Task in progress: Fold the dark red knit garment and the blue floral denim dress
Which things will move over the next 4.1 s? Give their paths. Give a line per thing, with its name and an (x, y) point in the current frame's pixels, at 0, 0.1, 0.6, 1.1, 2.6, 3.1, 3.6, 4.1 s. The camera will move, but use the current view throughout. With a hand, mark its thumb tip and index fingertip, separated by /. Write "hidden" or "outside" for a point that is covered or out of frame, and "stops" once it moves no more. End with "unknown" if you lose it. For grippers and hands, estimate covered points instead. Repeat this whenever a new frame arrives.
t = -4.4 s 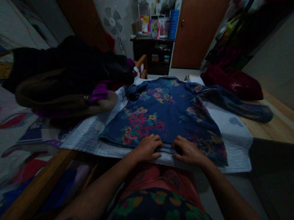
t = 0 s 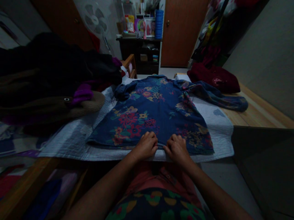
left hand: (157, 146)/(156, 147) (157, 146)/(156, 147) (156, 146)/(157, 145) (152, 146)/(157, 148) (169, 149)/(167, 147) (169, 148)/(166, 148) (170, 146)/(168, 146) (168, 146)/(168, 145)
right hand: (165, 146)/(168, 148) (165, 146)/(167, 145) (159, 146)/(165, 139) (168, 147)/(167, 137) (172, 149)/(172, 150) (174, 146)/(175, 147) (175, 146)/(175, 148) (172, 146)/(174, 143)

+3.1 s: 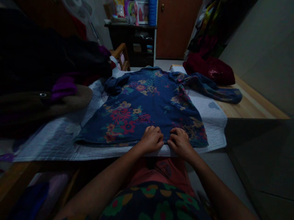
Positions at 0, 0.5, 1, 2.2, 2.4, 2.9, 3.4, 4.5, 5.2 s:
left hand: (163, 143)/(160, 143) (165, 141)/(163, 141) (163, 141)/(163, 139) (168, 142)/(163, 140) (167, 142)/(162, 140) (166, 143)/(162, 140) (156, 141)/(159, 140) (149, 145)/(148, 144) (148, 143)/(148, 143)
right hand: (169, 141)/(170, 142) (170, 140)/(170, 142) (166, 141)/(169, 138) (172, 139)/(172, 140) (174, 139)/(173, 139) (182, 140)/(175, 134) (167, 138)/(164, 138) (151, 142)/(154, 143) (165, 138)/(159, 126)

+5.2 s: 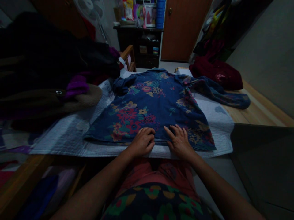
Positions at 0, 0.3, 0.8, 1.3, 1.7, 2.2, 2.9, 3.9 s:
left hand: (153, 143)/(153, 143) (155, 143)/(154, 143) (154, 143)/(154, 143) (154, 144)/(154, 143) (154, 144)/(154, 144) (152, 148)/(158, 143) (146, 146)/(150, 144) (146, 110)/(145, 106)
right hand: (170, 140)/(164, 127) (158, 141)/(156, 127) (170, 142)/(166, 128) (159, 142)/(156, 127) (173, 143)/(168, 128) (171, 148)/(168, 147) (164, 141)/(160, 131) (157, 99)/(160, 95)

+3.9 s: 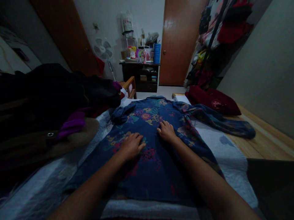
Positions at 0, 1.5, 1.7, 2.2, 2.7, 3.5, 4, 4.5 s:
left hand: (145, 144)/(144, 138) (131, 120)/(132, 118) (138, 123)/(136, 118) (130, 124)/(124, 120) (131, 126)/(131, 122) (131, 128)/(132, 124) (146, 128)/(140, 120) (184, 134)/(180, 124)
right hand: (157, 129)/(159, 123) (159, 121)/(162, 117) (159, 120)/(162, 116) (152, 124)/(153, 118) (155, 127)/(157, 120) (183, 122)/(183, 124) (187, 116)/(188, 118) (191, 115)/(191, 114)

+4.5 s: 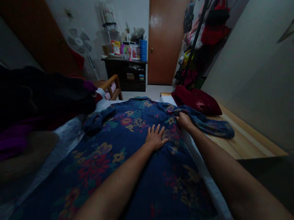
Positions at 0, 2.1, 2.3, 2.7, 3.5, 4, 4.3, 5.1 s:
left hand: (169, 140)/(164, 128) (168, 140)/(164, 129) (163, 134)/(162, 128) (139, 120)/(141, 115) (129, 108)/(124, 105) (144, 109)/(141, 105) stops

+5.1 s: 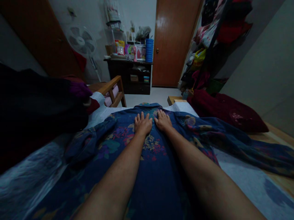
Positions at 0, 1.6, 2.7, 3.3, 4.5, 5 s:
left hand: (151, 119)/(148, 114) (151, 120)/(148, 114) (151, 120)/(148, 114) (145, 116)/(139, 111) (131, 111)/(132, 109) (134, 112)/(135, 111)
right hand: (155, 117)/(160, 111) (174, 113)/(174, 111) (167, 110)/(169, 98) (153, 117)/(157, 111) (153, 118)/(158, 112) (158, 117)/(163, 113)

